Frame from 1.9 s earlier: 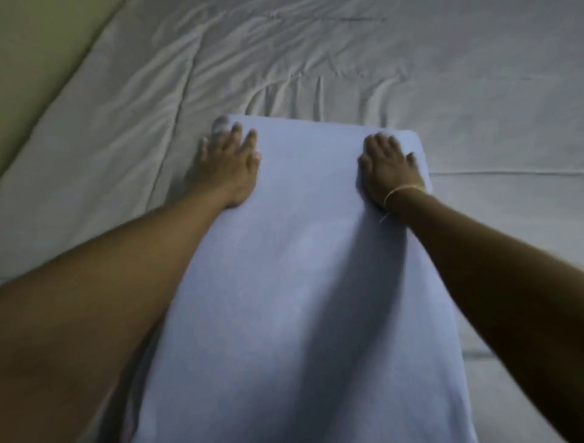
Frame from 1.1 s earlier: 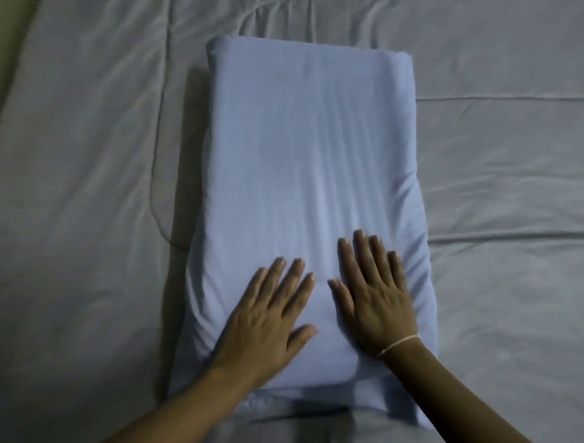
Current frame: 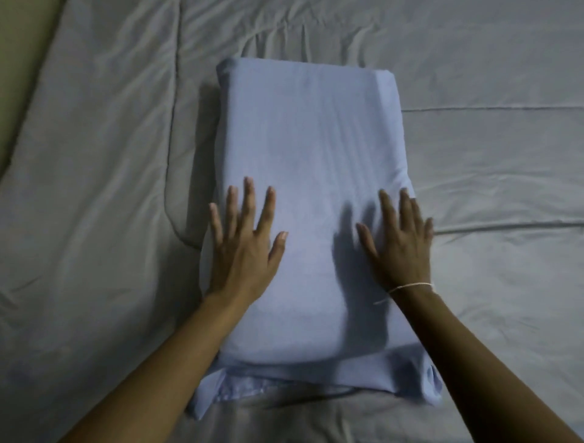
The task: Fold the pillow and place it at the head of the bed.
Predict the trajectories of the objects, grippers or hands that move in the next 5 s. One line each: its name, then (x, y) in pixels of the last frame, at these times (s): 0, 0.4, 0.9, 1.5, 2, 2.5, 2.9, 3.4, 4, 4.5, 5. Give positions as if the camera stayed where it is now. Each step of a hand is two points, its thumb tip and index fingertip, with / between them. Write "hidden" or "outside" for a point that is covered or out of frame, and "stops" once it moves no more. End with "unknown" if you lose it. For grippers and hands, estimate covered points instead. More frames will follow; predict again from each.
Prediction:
lavender pillow: (312, 212) (312, 212) (312, 212) (312, 212) (313, 210) (308, 215) (220, 241) (147, 278) outside outside outside
left hand: (283, 235)/(269, 194) (284, 235)/(269, 201) (249, 213)/(211, 192) (245, 162)/(220, 169) (243, 167)/(213, 181) (230, 153)/(218, 171) (129, 109)/(108, 149) outside outside outside outside
right hand: (360, 226)/(382, 196) (363, 233)/(383, 204) (355, 217)/(373, 194) (299, 236)/(315, 212) (369, 221)/(394, 205) (377, 217)/(394, 200) (296, 260)/(316, 238) (186, 282)/(238, 247) outside/(0, 249) outside/(64, 377) outside/(68, 392)

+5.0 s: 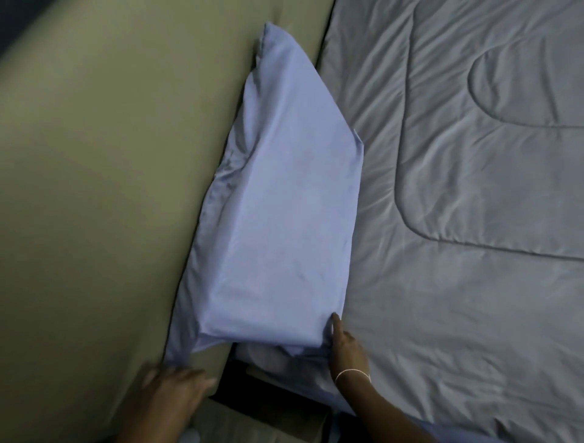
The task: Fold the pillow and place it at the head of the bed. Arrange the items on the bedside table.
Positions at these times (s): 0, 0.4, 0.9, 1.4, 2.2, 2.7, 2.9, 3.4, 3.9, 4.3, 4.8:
lavender pillow: (278, 210) (245, 420) stops
left hand: (202, 382)/(189, 410) (254, 174)/(242, 148) (265, 163)/(250, 138) (299, 221)/(298, 181) (335, 267)/(306, 225) outside outside outside outside outside outside
right hand: (334, 345)/(336, 312) (294, 271)/(311, 252) (294, 258)/(312, 240) (326, 263)/(343, 253) (383, 276)/(389, 242) (344, 401)/(330, 350) outside outside outside outside outside

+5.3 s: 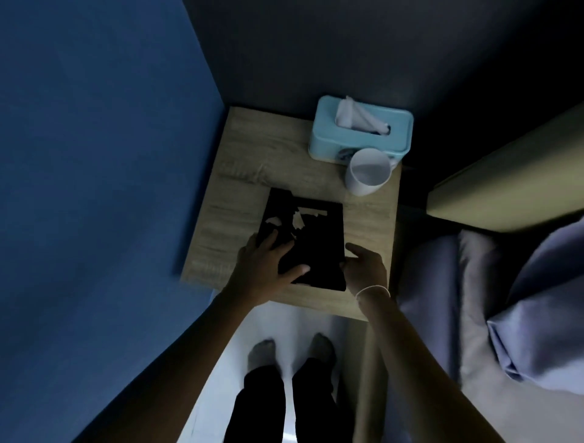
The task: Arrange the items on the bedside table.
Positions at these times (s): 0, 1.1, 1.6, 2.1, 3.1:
black-backed picture frame: (303, 240) (270, 239) (267, 232) (291, 228) (312, 203)
left hand: (307, 267)/(295, 240) (246, 265)/(286, 252) (224, 271)/(265, 255) (296, 236)/(316, 234) (331, 160)/(338, 151)
right hand: (343, 264)/(340, 247) (301, 229)/(306, 225) (292, 219)/(296, 209) (312, 217)/(312, 208) (345, 230)/(339, 213)

